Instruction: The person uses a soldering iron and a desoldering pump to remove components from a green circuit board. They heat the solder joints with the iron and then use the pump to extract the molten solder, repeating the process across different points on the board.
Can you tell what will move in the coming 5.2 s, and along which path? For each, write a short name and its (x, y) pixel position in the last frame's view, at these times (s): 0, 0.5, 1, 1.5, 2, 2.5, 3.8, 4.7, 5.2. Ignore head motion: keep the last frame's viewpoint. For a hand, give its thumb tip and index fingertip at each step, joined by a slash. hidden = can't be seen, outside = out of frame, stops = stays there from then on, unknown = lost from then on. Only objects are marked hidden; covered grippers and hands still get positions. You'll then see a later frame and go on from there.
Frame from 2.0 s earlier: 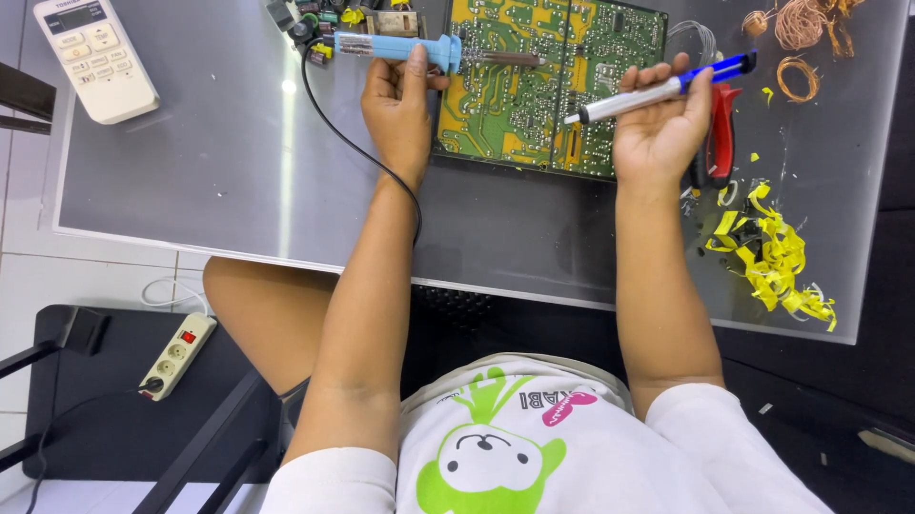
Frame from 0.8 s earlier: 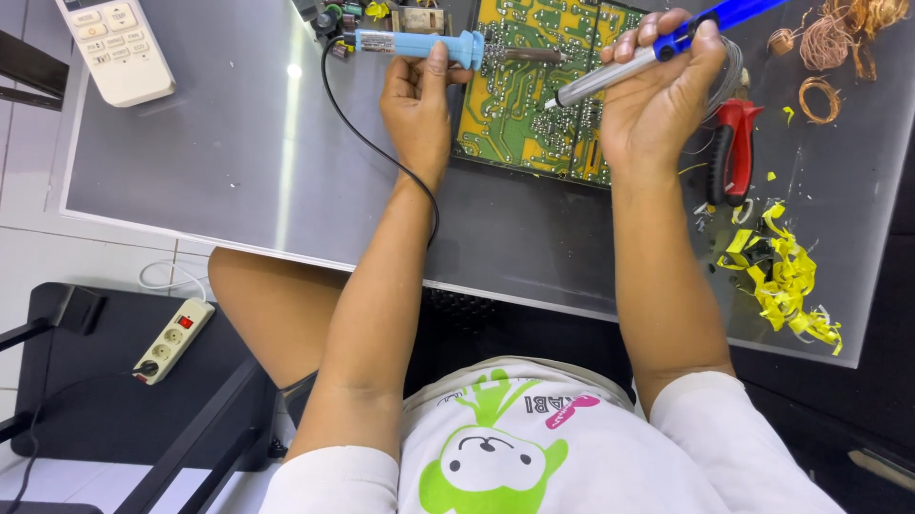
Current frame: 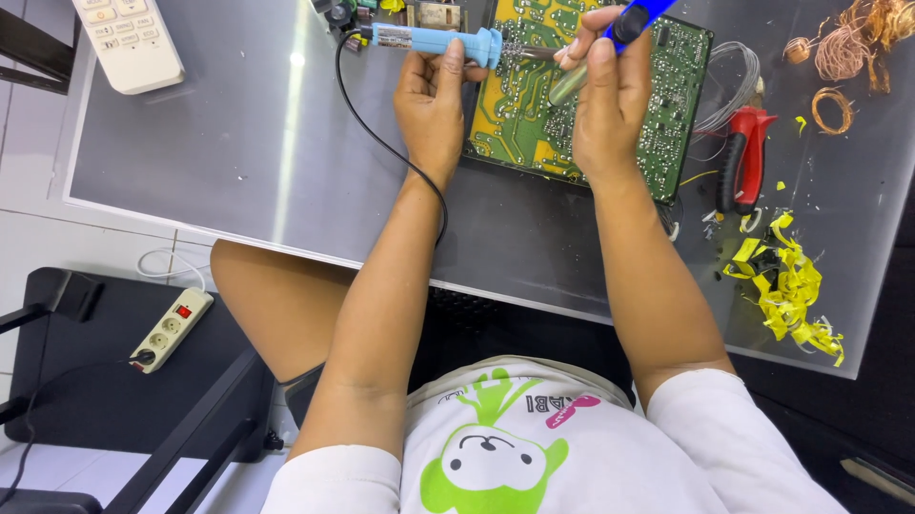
blue and silver desoldering pump: (608, 43) (684, 86) (739, 128) (701, 107) (655, 67) (607, 52) (747, 104) (651, 52) (574, 17)
right hand: (603, 43)/(588, 23) (729, 67)/(699, 58) (861, 133)/(755, 122) (749, 88)/(711, 90) (708, 45)/(662, 42) (619, 34)/(598, 30) (864, 87)/(763, 95) (683, 32)/(654, 38) (556, 39)/(542, 12)

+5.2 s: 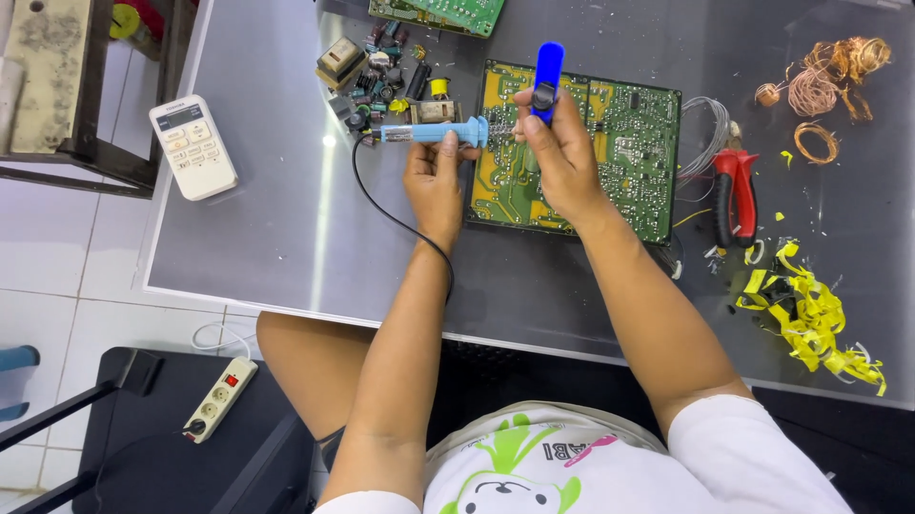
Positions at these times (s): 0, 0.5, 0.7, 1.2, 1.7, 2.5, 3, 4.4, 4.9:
blue and silver desoldering pump: (542, 103) (634, 135) (661, 149) (687, 148) (617, 118) (602, 114) (583, 113) (654, 131) (625, 118)
right hand: (528, 121)/(515, 102) (653, 122)/(635, 111) (691, 135)/(666, 125) (785, 131)/(684, 144) (639, 100)/(607, 106) (620, 97)/(588, 102) (587, 108)/(562, 105) (753, 111)/(654, 131) (655, 95)/(624, 108)

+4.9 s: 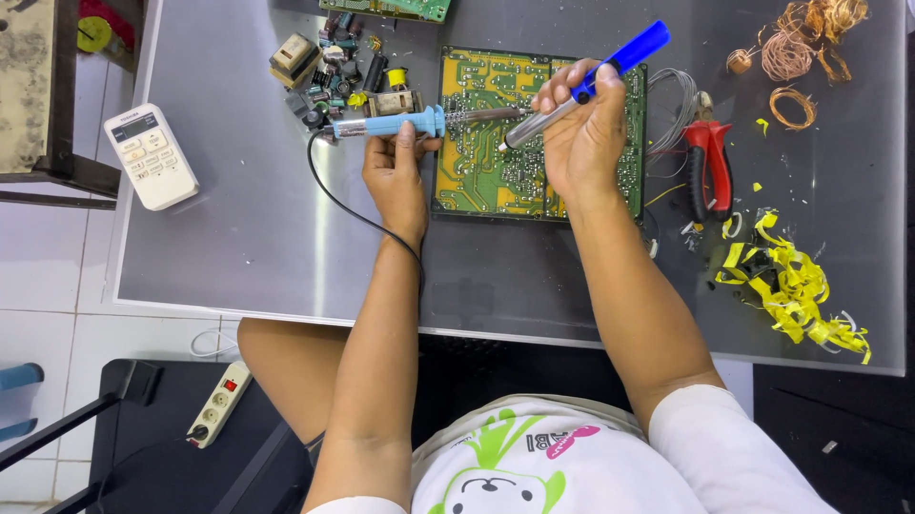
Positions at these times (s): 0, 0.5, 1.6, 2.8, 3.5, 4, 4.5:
blue and silver desoldering pump: (576, 96) (539, 82) (614, 129) (590, 149) (558, 122) (547, 92) (668, 116)
right hand: (604, 68)/(575, 85) (533, 82)/(516, 70) (631, 122)/(607, 101) (591, 153)/(591, 134) (550, 133)/(554, 107) (536, 93)/(537, 81) (709, 97)/(686, 79)

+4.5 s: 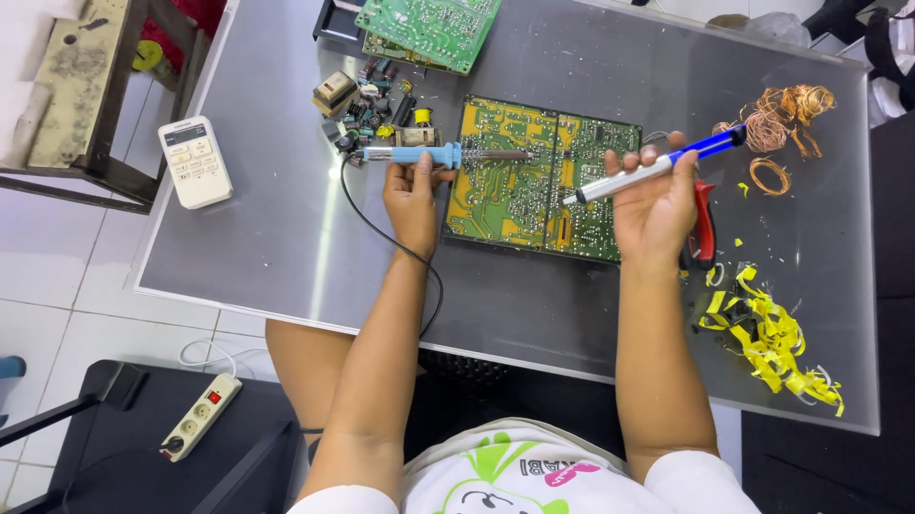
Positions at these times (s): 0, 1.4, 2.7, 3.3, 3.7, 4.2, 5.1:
blue and silver desoldering pump: (658, 167) (637, 157) (549, 110) (664, 158) (694, 174) (687, 166) (599, 116)
right hand: (693, 153)/(674, 137) (686, 140)/(640, 142) (546, 108)/(534, 99) (765, 165)/(663, 159) (752, 158)/(701, 161) (753, 159)/(694, 149) (599, 102)/(595, 95)

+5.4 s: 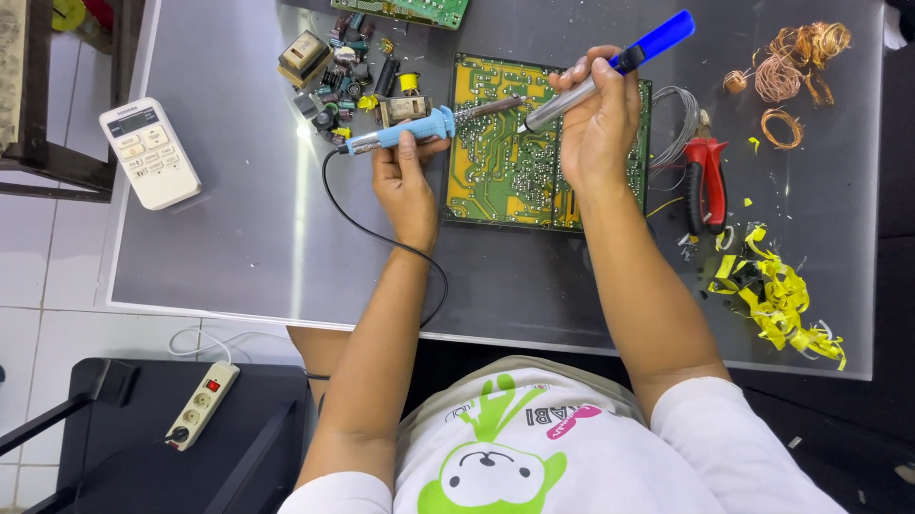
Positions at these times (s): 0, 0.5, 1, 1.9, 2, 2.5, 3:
blue and silver desoldering pump: (600, 79) (551, 65) (646, 106) (615, 83) (603, 82) (585, 78) (575, 77)
right hand: (597, 65)/(595, 56) (540, 65)/(528, 52) (703, 84)/(656, 85) (639, 58)/(606, 75) (622, 58)/(593, 73) (595, 60)/(572, 71) (582, 60)/(559, 71)

